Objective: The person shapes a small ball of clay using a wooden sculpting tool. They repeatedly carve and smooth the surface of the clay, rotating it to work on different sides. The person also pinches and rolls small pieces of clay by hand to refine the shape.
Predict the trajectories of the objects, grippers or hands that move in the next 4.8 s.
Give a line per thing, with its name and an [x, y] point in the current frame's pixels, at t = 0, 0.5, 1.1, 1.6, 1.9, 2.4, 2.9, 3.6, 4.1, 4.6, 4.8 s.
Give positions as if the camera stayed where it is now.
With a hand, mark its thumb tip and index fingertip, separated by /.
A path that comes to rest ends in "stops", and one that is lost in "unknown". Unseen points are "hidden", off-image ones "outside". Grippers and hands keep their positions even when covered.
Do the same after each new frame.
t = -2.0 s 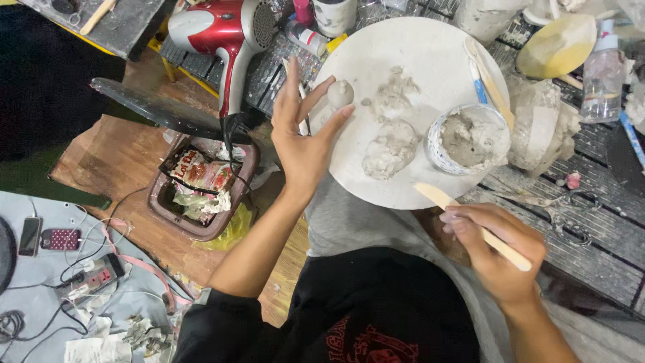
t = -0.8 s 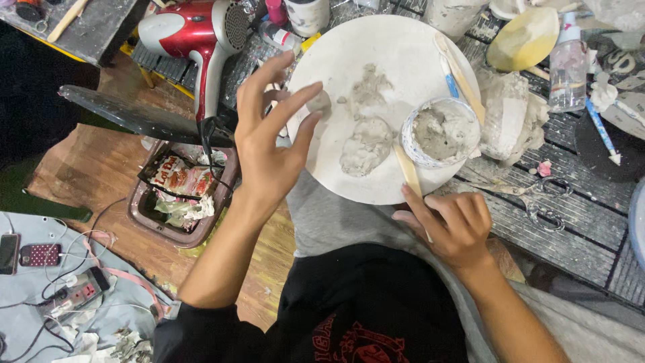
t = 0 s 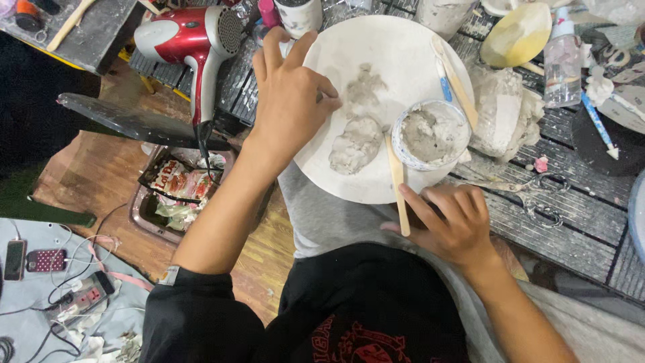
tiny pinch of grey clay: hidden hidden hidden hidden hidden hidden hidden [429, 235] [413, 231] [398, 227] [386, 164]
left hand: [333, 107]/[330, 96] [338, 106]/[331, 98] [340, 161]/[335, 134] [348, 182]/[340, 149] [349, 182]/[343, 154] [350, 183]/[343, 152] [397, 233]/[420, 218] [425, 238]/[420, 223] [430, 246]/[414, 232] [378, 239]/[375, 222] [338, 197]/[335, 189]
right hand: [384, 227]/[405, 187] [389, 267]/[417, 198] [356, 166]/[359, 145] [358, 163]/[365, 148] [360, 162]/[369, 149] [380, 164]/[387, 148] [419, 229]/[444, 173] [432, 240]/[427, 222] [435, 239]/[438, 230] [409, 231]/[407, 218] [383, 177]/[389, 164]

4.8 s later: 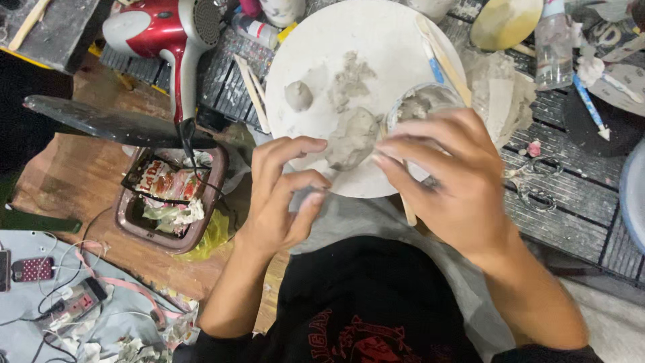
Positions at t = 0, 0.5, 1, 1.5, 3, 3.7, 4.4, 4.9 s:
tiny pinch of grey clay: [374, 151] [397, 174] [421, 198] [446, 223] [415, 223] [415, 207] [416, 189] [417, 197]
left hand: [326, 189]/[323, 180] [342, 181]/[336, 171] [400, 211]/[402, 198] [382, 188]/[421, 194] [361, 142]/[440, 108] [314, 119]/[409, 56] [315, 99]/[425, 33] [325, 104]/[440, 44]
right hand: [371, 165]/[377, 151] [355, 154]/[360, 140] [403, 223]/[412, 191] [437, 227]/[459, 209] [422, 229]/[436, 212] [400, 264]/[409, 207] [423, 265]/[421, 197] [413, 262]/[416, 199]

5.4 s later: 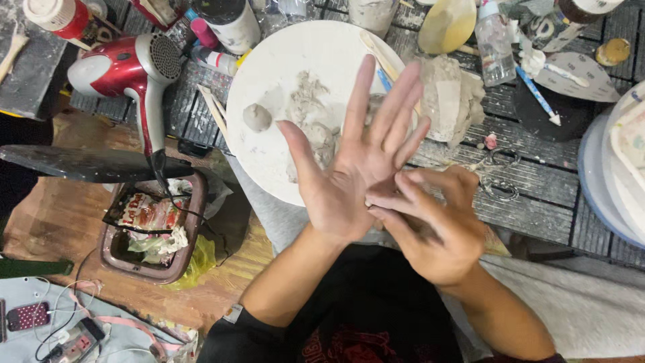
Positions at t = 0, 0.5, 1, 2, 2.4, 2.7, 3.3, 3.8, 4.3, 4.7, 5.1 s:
tiny pinch of grey clay: [369, 204] [414, 225] [415, 234] [428, 234] [427, 226] [425, 226] [424, 224] [429, 230] [435, 263] [438, 278] [432, 273]
left hand: [274, 126]/[368, 58] [398, 204]/[415, 190] [404, 236]/[408, 230] [413, 230]/[426, 221] [411, 227]/[425, 217] [413, 227]/[428, 220] [416, 228]/[430, 223] [408, 229]/[421, 212] [423, 270]/[426, 254] [432, 278]/[427, 268] [428, 269]/[422, 263]
right hand: [377, 209]/[399, 174] [413, 232]/[493, 195] [402, 246]/[432, 222] [418, 236]/[438, 226] [415, 236]/[437, 220] [410, 237]/[431, 220] [414, 237]/[438, 218] [422, 240]/[444, 225] [434, 272]/[449, 257] [432, 280]/[448, 270] [422, 271]/[445, 263]

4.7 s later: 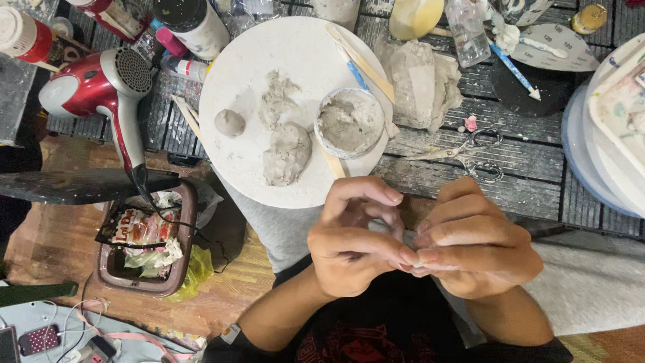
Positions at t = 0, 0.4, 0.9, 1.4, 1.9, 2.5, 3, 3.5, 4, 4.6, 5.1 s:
tiny pinch of grey clay: [417, 263] [411, 258] [407, 255] [410, 265] [407, 270] [413, 261] [411, 255] [419, 268] [416, 268] [412, 259] [414, 253]
left hand: [412, 263]/[407, 254] [407, 255]/[403, 250] [405, 259]/[401, 247] [399, 277]/[400, 249] [398, 288]/[401, 251] [401, 259]/[401, 254] [397, 252]/[402, 251] [410, 275]/[407, 257] [406, 277]/[403, 262] [399, 259]/[402, 249] [387, 244]/[402, 242]
right hand: [410, 266]/[426, 254] [400, 258]/[422, 247] [407, 270]/[412, 239] [406, 271]/[416, 250] [402, 279]/[412, 253] [401, 271]/[422, 249] [403, 266]/[422, 249] [414, 282]/[427, 257] [416, 282]/[426, 257] [407, 259]/[424, 249] [399, 256]/[420, 238]

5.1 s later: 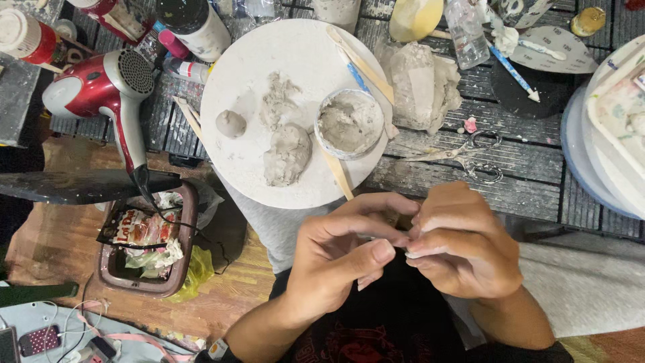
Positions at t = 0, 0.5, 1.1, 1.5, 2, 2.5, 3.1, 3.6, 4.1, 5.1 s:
tiny pinch of grey clay: [412, 254] [405, 246] [406, 261] [405, 272] [409, 270] [412, 268] [414, 269] [415, 282] [416, 296] [416, 268]
left hand: [386, 245]/[400, 243] [394, 252]/[399, 243] [394, 274]/[392, 252] [391, 277]/[392, 261] [396, 269]/[397, 260] [396, 267]/[398, 264] [399, 275]/[397, 265] [403, 290]/[400, 275] [401, 301]/[400, 282] [388, 260]/[403, 250]
right hand: [398, 257]/[419, 239] [402, 262]/[416, 231] [415, 268]/[419, 251] [412, 280]/[418, 245] [402, 274]/[428, 267] [408, 275]/[429, 263] [417, 284]/[425, 255] [413, 299]/[425, 265] [413, 299]/[424, 279] [406, 274]/[431, 256]

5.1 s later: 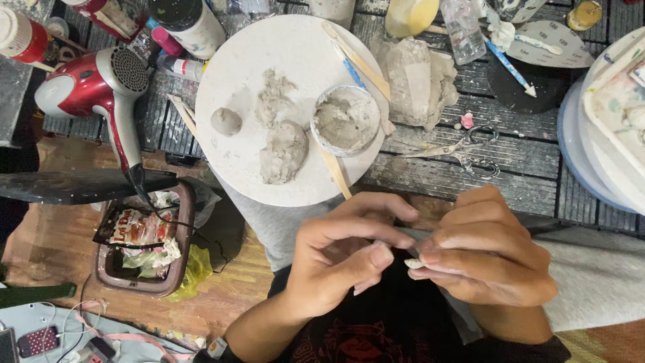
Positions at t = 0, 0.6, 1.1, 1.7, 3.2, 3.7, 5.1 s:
small grey clay ball: [226, 122] [226, 122] [226, 122] [226, 122] [337, 222] [335, 217] [310, 224]
tiny pinch of grey clay: [413, 263] [413, 274] [403, 263] [409, 222] [362, 236] [353, 232] [314, 246]
left hand: [386, 255]/[400, 245] [398, 283]/[398, 268] [357, 244]/[367, 220] [247, 128]/[222, 98] [351, 259]/[350, 197] [344, 252]/[347, 192] [321, 235]/[331, 210]
right hand: [404, 269]/[428, 250] [401, 279]/[421, 262] [394, 269]/[420, 251] [418, 221]/[427, 206] [360, 243]/[371, 234] [359, 265]/[364, 237] [361, 204]/[342, 187]

